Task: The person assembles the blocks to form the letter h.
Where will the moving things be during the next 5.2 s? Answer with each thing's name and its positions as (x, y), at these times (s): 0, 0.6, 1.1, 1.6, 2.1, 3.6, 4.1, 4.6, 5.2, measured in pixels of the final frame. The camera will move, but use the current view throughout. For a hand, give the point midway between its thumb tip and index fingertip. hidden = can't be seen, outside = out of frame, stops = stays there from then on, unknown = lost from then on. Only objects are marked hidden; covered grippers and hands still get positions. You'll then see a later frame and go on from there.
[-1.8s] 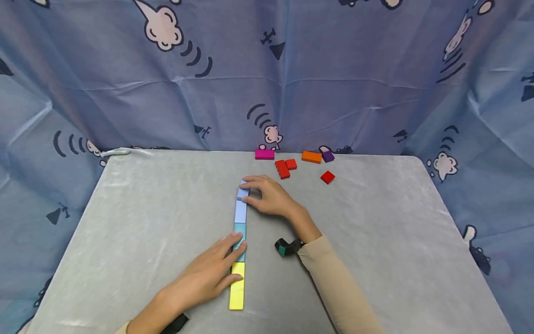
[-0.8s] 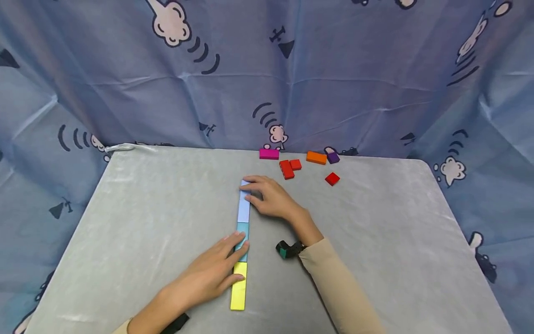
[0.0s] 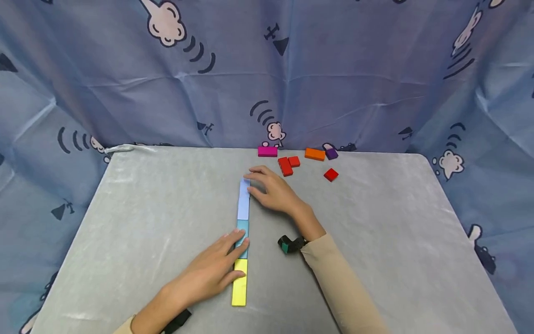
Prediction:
long red block: (285, 166) (285, 166) (285, 166) (286, 168) (287, 173) (290, 197) (292, 218) (296, 244) (293, 261)
right hand: (256, 184) (279, 171) (290, 167) (290, 171) (291, 176) (295, 199) (296, 221) (300, 245) (297, 264)

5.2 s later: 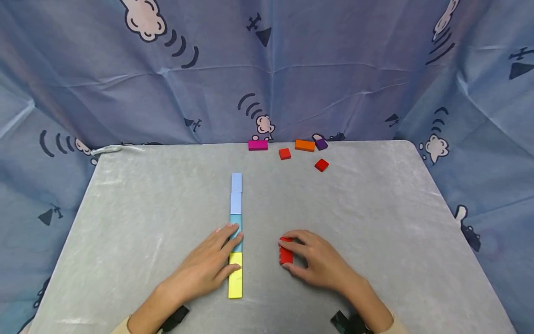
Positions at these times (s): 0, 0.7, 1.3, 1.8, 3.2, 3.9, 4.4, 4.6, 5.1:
long red block: (286, 251) (291, 266) (293, 273) stops
right hand: (290, 254) (296, 268) (296, 275) (294, 278) (295, 278) (297, 270) (299, 254) (300, 246) (310, 222)

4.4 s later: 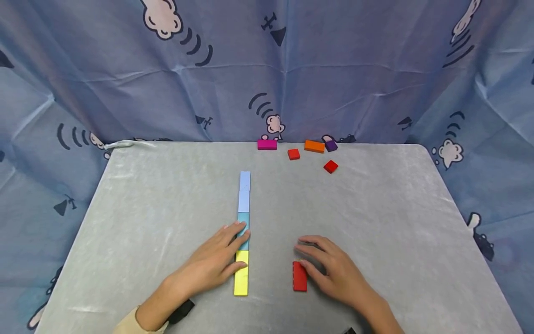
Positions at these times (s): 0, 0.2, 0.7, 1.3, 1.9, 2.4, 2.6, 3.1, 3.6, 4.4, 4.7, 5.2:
orange block: (315, 146) (315, 146) (315, 146) (315, 146) (315, 146) (315, 146) (315, 146) (314, 145) (314, 147) (311, 148) (308, 154) (304, 171)
right hand: (306, 255) (308, 247) (318, 223) (323, 200) (326, 177) (322, 162) (320, 158) (319, 150) (319, 150) (319, 148) (315, 154) (310, 169)

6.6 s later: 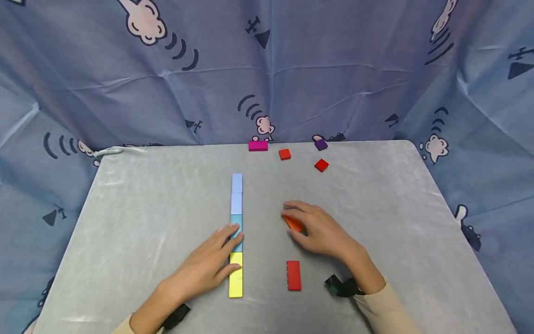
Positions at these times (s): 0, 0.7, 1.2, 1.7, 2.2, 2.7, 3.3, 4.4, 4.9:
orange block: (293, 222) (293, 223) (292, 223) (292, 234) (292, 241) (291, 246) stops
right hand: (294, 222) (299, 224) (298, 225) (299, 236) (297, 243) (297, 251) (296, 259) (297, 271) (297, 271)

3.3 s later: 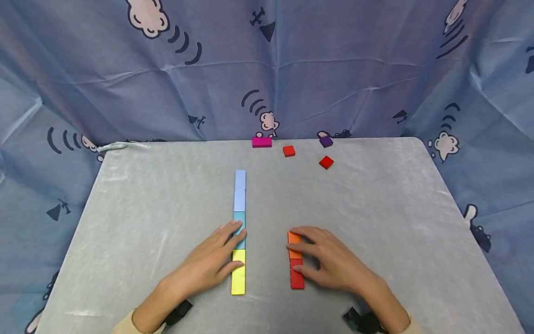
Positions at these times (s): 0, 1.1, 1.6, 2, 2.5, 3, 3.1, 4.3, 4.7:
right hand: (299, 258) (301, 270) (301, 270) (300, 269) (302, 253) (314, 222) (315, 219) (330, 178) (334, 170)

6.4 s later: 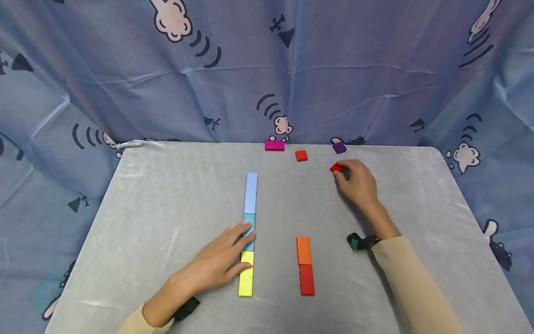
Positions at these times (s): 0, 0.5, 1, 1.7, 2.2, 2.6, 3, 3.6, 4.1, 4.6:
small red square block: (337, 169) (337, 173) (331, 182) (319, 198) (310, 207) (304, 218) (301, 226) (303, 230) stops
right hand: (346, 168) (345, 172) (340, 182) (328, 199) (319, 209) (311, 220) (309, 228) stops

